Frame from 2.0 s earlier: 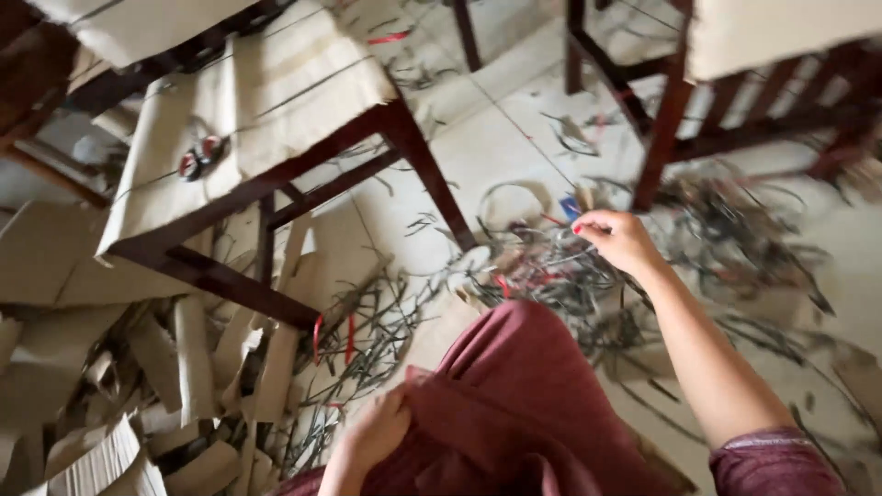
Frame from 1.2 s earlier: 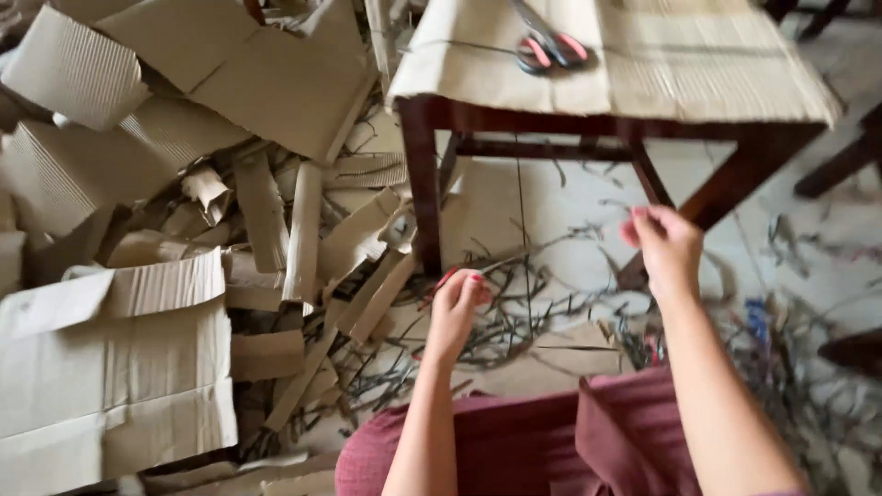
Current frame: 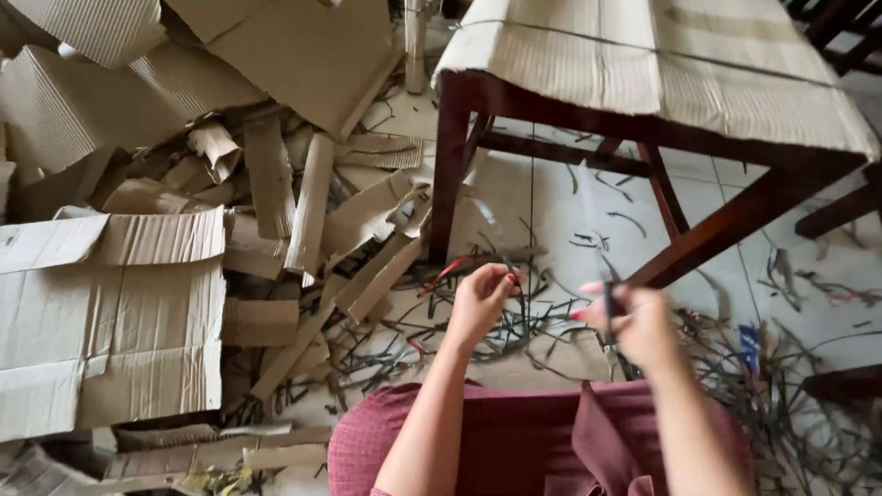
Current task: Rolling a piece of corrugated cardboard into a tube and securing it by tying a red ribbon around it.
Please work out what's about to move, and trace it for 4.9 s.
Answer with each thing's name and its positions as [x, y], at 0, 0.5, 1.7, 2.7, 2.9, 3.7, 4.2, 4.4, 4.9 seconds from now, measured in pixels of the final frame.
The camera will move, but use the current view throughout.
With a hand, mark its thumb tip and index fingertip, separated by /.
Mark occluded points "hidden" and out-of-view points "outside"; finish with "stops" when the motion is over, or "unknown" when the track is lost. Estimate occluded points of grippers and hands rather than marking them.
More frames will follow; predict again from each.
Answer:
black and red scissors: [608, 300] [601, 287] [635, 281] [572, 314] [570, 320] [574, 309] stops
red ribbon: [445, 271] [445, 271] [445, 271] [524, 199] [521, 243] [525, 268] [532, 293] [528, 301] [520, 284]
thin dark strap: [507, 265] [468, 264] hidden hidden hidden hidden hidden hidden hidden
left hand: [513, 282]/[517, 279] [497, 275]/[502, 276] [553, 349]/[557, 333] [483, 282]/[487, 258] [504, 280]/[491, 256] [531, 277]/[532, 263] [516, 284]/[506, 259] [511, 290]/[505, 270] [515, 308]/[510, 299]
right hand: [592, 305]/[590, 308] [581, 301]/[590, 308] [611, 302]/[612, 299] [568, 337]/[572, 341] [571, 342]/[570, 342] [540, 290]/[537, 283] [549, 279]/[546, 268] [540, 303]/[539, 295] [527, 304]/[526, 301]

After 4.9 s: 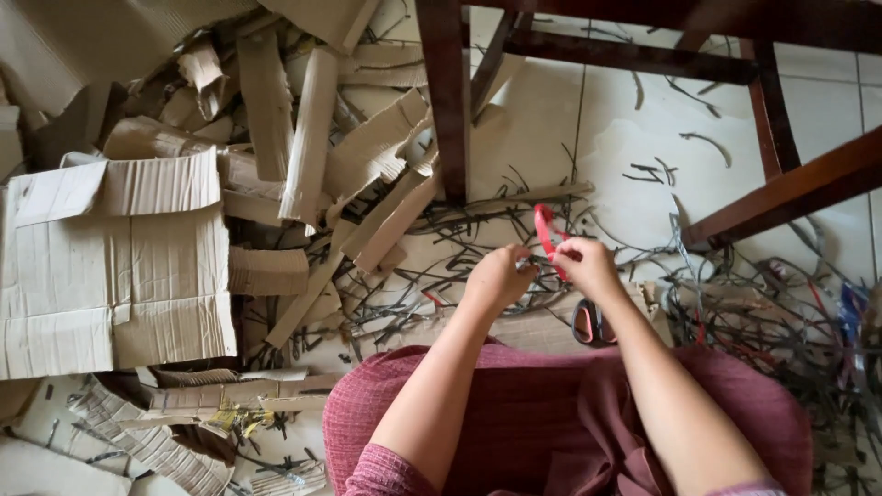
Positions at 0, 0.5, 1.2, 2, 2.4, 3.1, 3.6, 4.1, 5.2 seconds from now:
red ribbon: [547, 237] [530, 233] [555, 223] [568, 233] [569, 212] [560, 216] [562, 228] [563, 248] [541, 222]
left hand: [535, 269]/[532, 256] [531, 271]/[532, 262] [565, 244]/[560, 235] [557, 251]/[556, 245] [535, 223]/[537, 223] [546, 234]/[551, 233] [476, 197]/[490, 200] [542, 254]/[542, 251] [531, 228]/[521, 203]
right hand: [554, 260]/[553, 256] [528, 252]/[526, 247] [568, 251]/[563, 247] [573, 247]/[572, 245] [616, 221]/[607, 222] [574, 214]/[565, 222] [609, 216]/[611, 226] [586, 223]/[588, 223] [577, 226]/[578, 215]

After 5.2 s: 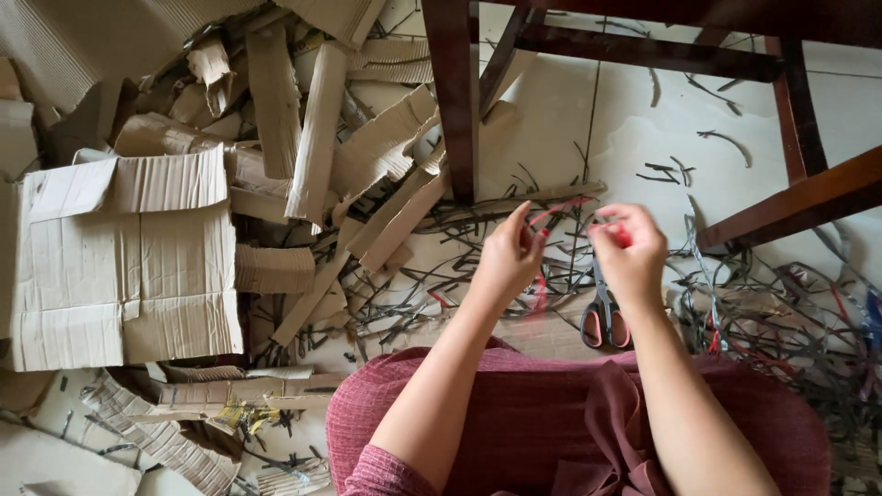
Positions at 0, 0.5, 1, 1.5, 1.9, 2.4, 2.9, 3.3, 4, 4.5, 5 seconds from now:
red ribbon: [551, 227] [579, 221] [574, 221] [582, 227] [579, 224] [578, 216] [544, 215] [546, 216] [603, 247] [531, 252] [441, 214]
left hand: [540, 233]/[531, 207] [556, 234]/[561, 232] [566, 241]/[563, 234] [565, 244]/[568, 237] [571, 236]/[570, 234] [530, 217]/[531, 217] [516, 214]/[517, 213] [540, 245]/[542, 250] [521, 215]/[522, 220] [551, 267]/[530, 274] [448, 235]/[453, 225]
right hand: [589, 231]/[590, 220] [564, 236]/[565, 229] [568, 236]/[571, 229] [575, 242]/[576, 237] [579, 235]/[577, 232] [616, 216]/[619, 233] [565, 271]/[568, 256] [618, 219]/[614, 221] [597, 225]/[593, 243] [546, 240]/[533, 241] [490, 234]/[491, 224]

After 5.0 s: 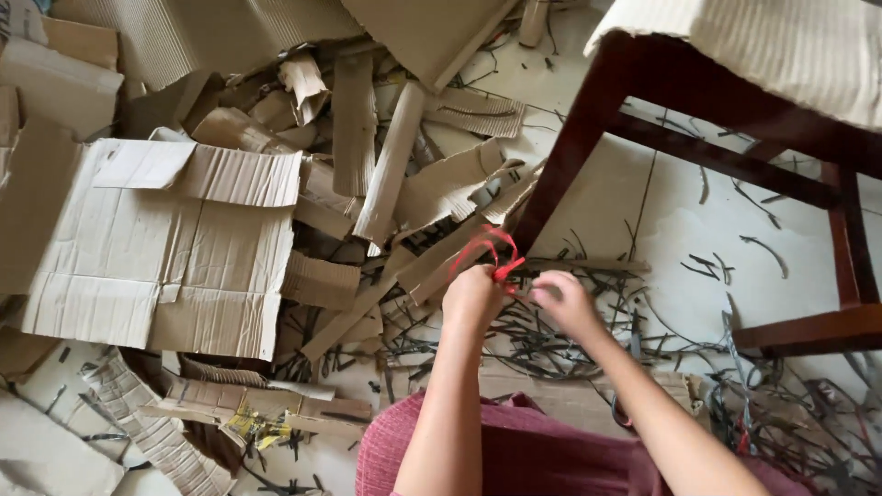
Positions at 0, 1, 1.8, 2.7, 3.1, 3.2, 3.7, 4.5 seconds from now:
red ribbon: [496, 262] [549, 299] [581, 303] [558, 293] [594, 304] [601, 312] [627, 298] [583, 278]
left hand: [502, 284]/[504, 275] [552, 293]/[548, 316] [580, 317]/[582, 322] [554, 308]/[552, 307] [579, 319]/[591, 318] [589, 326]/[598, 324] [577, 287]/[571, 293] [589, 285]/[593, 291]
right hand: [534, 290]/[535, 280] [597, 359]/[598, 324] [606, 310]/[609, 314] [694, 290]/[670, 294] [641, 294]/[633, 294] [629, 297]/[614, 298] [625, 305]/[627, 306] [617, 312]/[609, 309]

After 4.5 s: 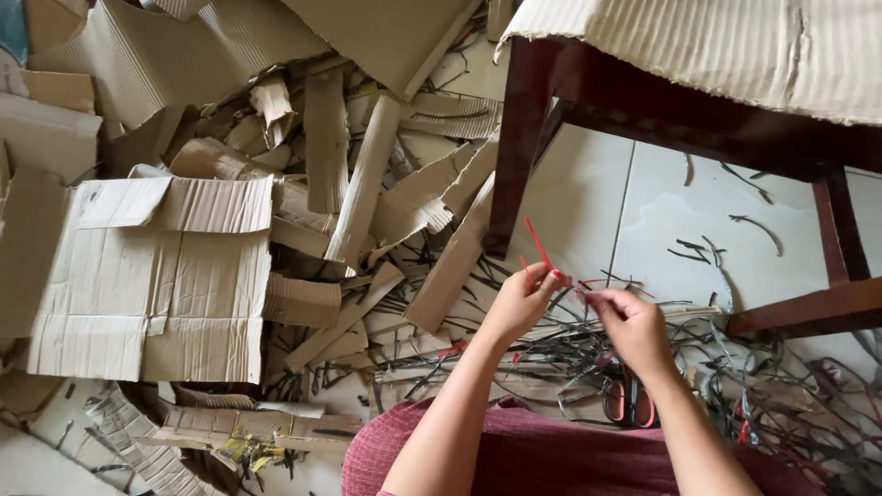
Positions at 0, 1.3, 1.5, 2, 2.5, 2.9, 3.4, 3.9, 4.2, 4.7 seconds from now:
red ribbon: [554, 269] [554, 343] [515, 344] [540, 350] [585, 366] [495, 344] [491, 331] [546, 352] [562, 369] [523, 300]
long corrugated cardboard piece: [449, 262] [373, 282] [360, 274] [349, 234] [374, 258] [360, 246] [401, 248] [488, 271] [481, 189] [468, 219]
left hand: [559, 276]/[565, 281] [395, 273]/[369, 265] [381, 267]/[368, 267] [377, 236]/[366, 237] [401, 268]/[389, 265] [391, 252]/[354, 235] [424, 257]/[354, 206] [476, 299]/[436, 225] [486, 252]/[419, 190] [470, 239]/[431, 194]
right hand: [592, 300]/[583, 298] [562, 340]/[567, 345] [524, 299]/[528, 296] [484, 335]/[488, 344] [483, 331]/[479, 330] [478, 317]/[473, 315] [487, 305]/[483, 311] [501, 285]/[510, 265] [516, 222]/[512, 223] [516, 283]/[515, 262]

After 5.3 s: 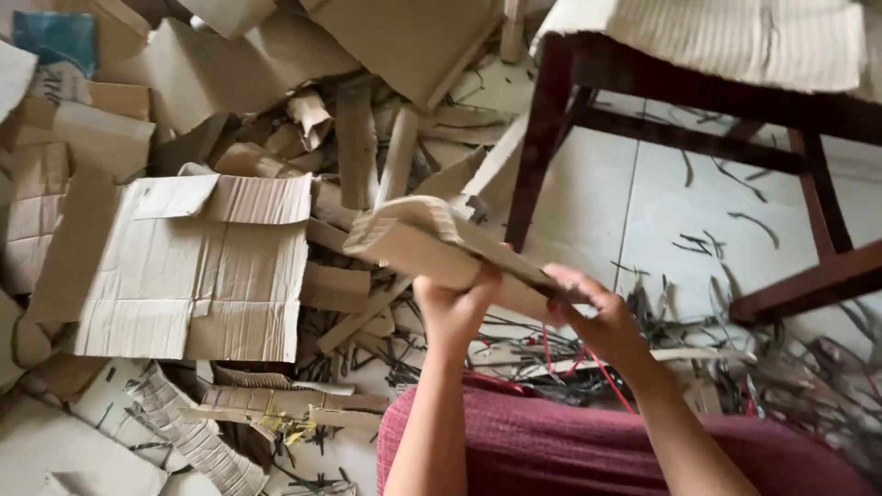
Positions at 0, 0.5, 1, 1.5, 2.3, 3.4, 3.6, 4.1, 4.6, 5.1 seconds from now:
black and red scissors: hidden hidden hidden hidden hidden [543, 268] [514, 285] [522, 279] [571, 301] [711, 233]
red ribbon: [572, 358] [615, 383] [589, 345] stops
long corrugated cardboard piece: [462, 259] [565, 209] [511, 182] [502, 172] [553, 195] [556, 210] [538, 183] [514, 197] [420, 237] [525, 250]
left hand: [489, 268]/[486, 271] [554, 282]/[532, 250] [507, 250]/[502, 255] [510, 250]/[503, 262] [530, 266]/[521, 272] [555, 291]/[522, 286] [519, 273]/[499, 279] [484, 261]/[478, 278] [392, 259]/[411, 253] [479, 250]/[385, 253]
right hand: [553, 310]/[565, 269] [603, 282]/[602, 284] [661, 317]/[658, 309] [659, 324]/[653, 324] [661, 314]/[663, 312] [533, 231]/[535, 220] [518, 252]/[522, 238] [520, 322]/[535, 303] [539, 325]/[567, 312] [654, 267]/[677, 257]

